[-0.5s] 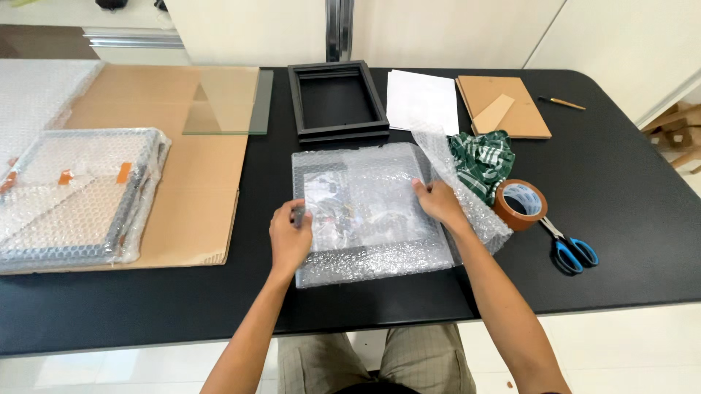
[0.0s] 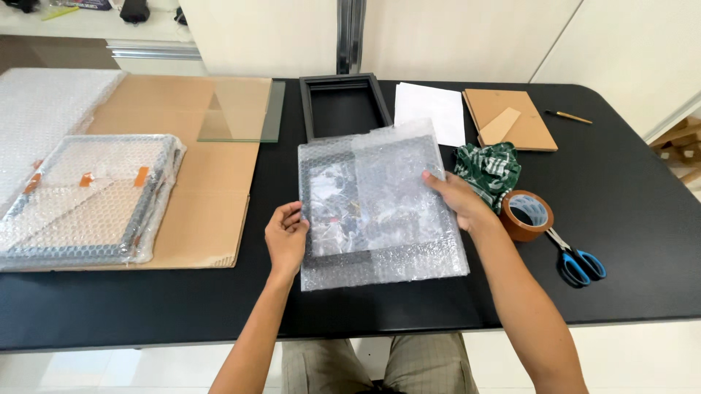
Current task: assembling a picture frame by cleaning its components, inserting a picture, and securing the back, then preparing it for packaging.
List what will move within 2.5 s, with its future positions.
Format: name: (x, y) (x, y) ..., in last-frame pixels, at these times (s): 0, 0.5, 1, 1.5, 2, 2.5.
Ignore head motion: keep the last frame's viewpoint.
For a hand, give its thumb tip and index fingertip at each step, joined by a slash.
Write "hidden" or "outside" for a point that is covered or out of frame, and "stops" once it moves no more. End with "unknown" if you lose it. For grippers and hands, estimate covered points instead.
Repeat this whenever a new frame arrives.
bubble-wrapped picture frame: (380, 208) (372, 194) (380, 199) (383, 201) (400, 179) (385, 225)
left hand: (305, 223)/(300, 204) (281, 186)/(319, 190) (287, 178)/(337, 187) (335, 203)/(334, 193) (337, 207)/(339, 199) (329, 210)/(340, 203)
right hand: (435, 174)/(441, 179) (425, 175)/(421, 180) (433, 180)/(426, 184) (436, 182)/(434, 180) (447, 193)/(445, 180) (436, 224)/(434, 224)

